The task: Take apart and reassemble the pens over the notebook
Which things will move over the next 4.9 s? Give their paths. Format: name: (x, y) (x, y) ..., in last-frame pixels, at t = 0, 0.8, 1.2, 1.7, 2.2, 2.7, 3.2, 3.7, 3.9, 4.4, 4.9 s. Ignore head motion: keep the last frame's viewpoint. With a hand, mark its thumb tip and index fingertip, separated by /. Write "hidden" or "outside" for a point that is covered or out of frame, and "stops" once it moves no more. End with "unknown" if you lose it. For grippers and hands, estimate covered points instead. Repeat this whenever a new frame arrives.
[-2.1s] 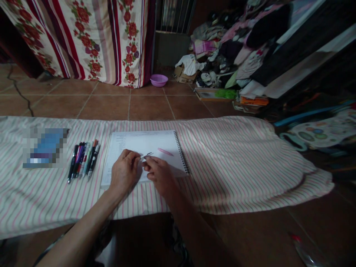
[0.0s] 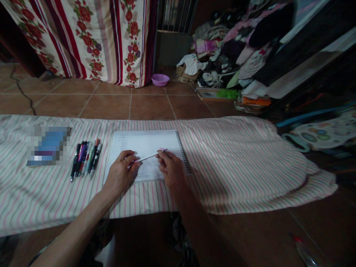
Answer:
white ink refill with black end: (150, 156) (155, 155) (159, 154) (160, 153) (161, 154) (158, 153) (160, 152) (158, 156) (159, 158) (160, 161) (159, 161)
pink pen barrel: (133, 163) (135, 162) (136, 162) (136, 163) (128, 167) (127, 167) (127, 167) (127, 168) (121, 169) stops
left hand: (139, 161)/(139, 160) (139, 162)/(139, 160) (137, 162)/(138, 160) (140, 163)/(139, 160) (128, 170)/(128, 161) (118, 173)/(119, 165) (115, 168)/(118, 166) (136, 163)/(137, 159) (137, 162)/(138, 161) (144, 166)/(147, 159) (144, 165)/(145, 163)
right hand: (158, 152)/(159, 152) (162, 150)/(162, 150) (166, 150)/(166, 150) (167, 149)/(167, 150) (167, 149)/(168, 150) (165, 149)/(165, 150) (166, 149)/(167, 150) (165, 152)/(165, 152) (165, 156)/(168, 157) (167, 159)/(167, 160) (166, 158)/(167, 160)

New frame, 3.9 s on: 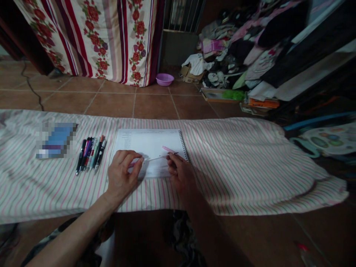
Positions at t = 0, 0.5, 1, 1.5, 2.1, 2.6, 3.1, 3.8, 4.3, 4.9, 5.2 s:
white ink refill with black end: (161, 156) (162, 159) (162, 159) (162, 159) (167, 157) (166, 158) (164, 159) (163, 160) (162, 161) (162, 161) (163, 165)
left hand: (140, 159)/(141, 158) (147, 163)/(149, 157) (147, 162)/(148, 160) (147, 162)/(148, 161) (143, 160)/(144, 161) (142, 155)/(142, 155) (143, 153)/(145, 152) (138, 151)/(141, 150) (153, 165)/(156, 163) (153, 162)/(156, 162) (157, 164)/(159, 165)
right hand: (168, 154)/(170, 156) (170, 157)/(170, 158) (169, 157)/(170, 158) (169, 157)/(169, 158) (173, 155)/(173, 156) (171, 155)/(172, 157) (168, 158)/(170, 159) (169, 158)/(170, 159) (167, 159)/(167, 160) (164, 165)/(163, 174) (182, 152)/(178, 158)

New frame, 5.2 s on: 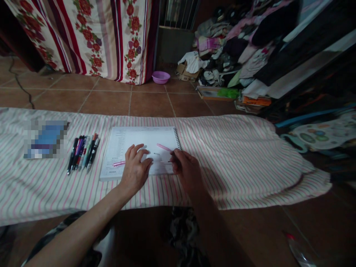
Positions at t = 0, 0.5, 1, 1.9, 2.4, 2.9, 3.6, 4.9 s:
pink pen barrel: (120, 163) (120, 163) (120, 163) (120, 163) (120, 163) (120, 163) (118, 156) (95, 149)
left hand: (151, 162)/(154, 162) (152, 162)/(154, 161) (142, 156)/(145, 155) (127, 156)/(131, 156) (126, 155)/(131, 154) (124, 154)/(128, 155) (124, 159)/(129, 158) (117, 157)/(122, 157)
right hand: (176, 149)/(172, 154) (179, 146)/(176, 148) (176, 144)/(173, 147) (150, 150)/(149, 150) (151, 150)/(147, 147) (150, 149)/(147, 148) (148, 149)/(145, 147) (145, 148)/(142, 146)

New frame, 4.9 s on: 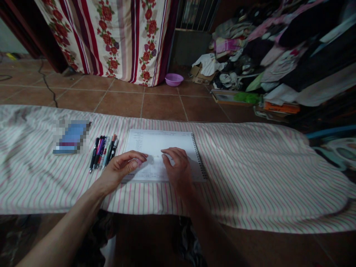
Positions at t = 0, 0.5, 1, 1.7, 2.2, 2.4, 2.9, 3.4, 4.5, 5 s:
pink pen barrel: (136, 160) (137, 158) (142, 160) (143, 158) (143, 162) (144, 162) (145, 163) (148, 162) (150, 165) (150, 165)
left hand: (139, 162)/(144, 162) (141, 158)/(142, 157) (140, 161)/(144, 158) (144, 161)/(143, 158) (142, 162)/(144, 161) (142, 163)/(144, 161) (147, 162)/(146, 158) (149, 158)/(151, 157) (173, 170)/(175, 168) (174, 170)/(177, 169)
right hand: (164, 154)/(161, 152) (164, 154)/(161, 152) (168, 153)/(165, 151) (170, 153)/(166, 152) (174, 154)/(171, 150) (177, 155)/(173, 152) (187, 158)/(185, 155) (188, 162)/(186, 160) (185, 160)/(184, 159) (190, 158)/(187, 157)

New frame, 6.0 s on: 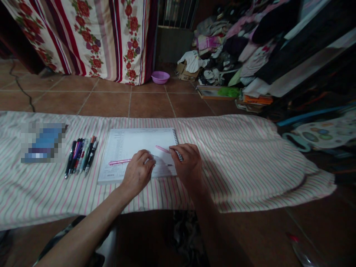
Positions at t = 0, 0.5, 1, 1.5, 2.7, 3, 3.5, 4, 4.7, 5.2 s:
white ink refill with black end: (159, 165) (153, 150) (154, 150) (160, 152) (165, 150) stops
left hand: (154, 164)/(157, 164) (144, 154)/(146, 155) (145, 155)/(147, 155) (143, 153)/(145, 152) (137, 154)/(138, 154) (137, 152)/(139, 153) (142, 155)/(144, 155) (144, 156)/(146, 157) stops
right hand: (172, 149)/(169, 149) (168, 149)/(170, 148) (152, 153)/(150, 157) (158, 149)/(157, 150) (165, 147)/(164, 150) (165, 146)/(164, 149) stops

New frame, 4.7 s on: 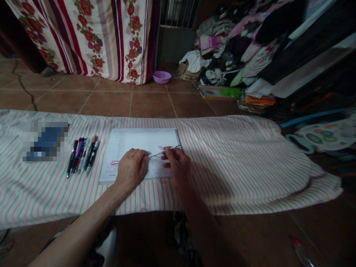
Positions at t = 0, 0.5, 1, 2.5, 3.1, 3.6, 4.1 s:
right hand: (166, 147)/(164, 151) (166, 147)/(163, 149) (162, 150)/(163, 150) (161, 151)/(163, 153) (160, 151)/(162, 153) stops

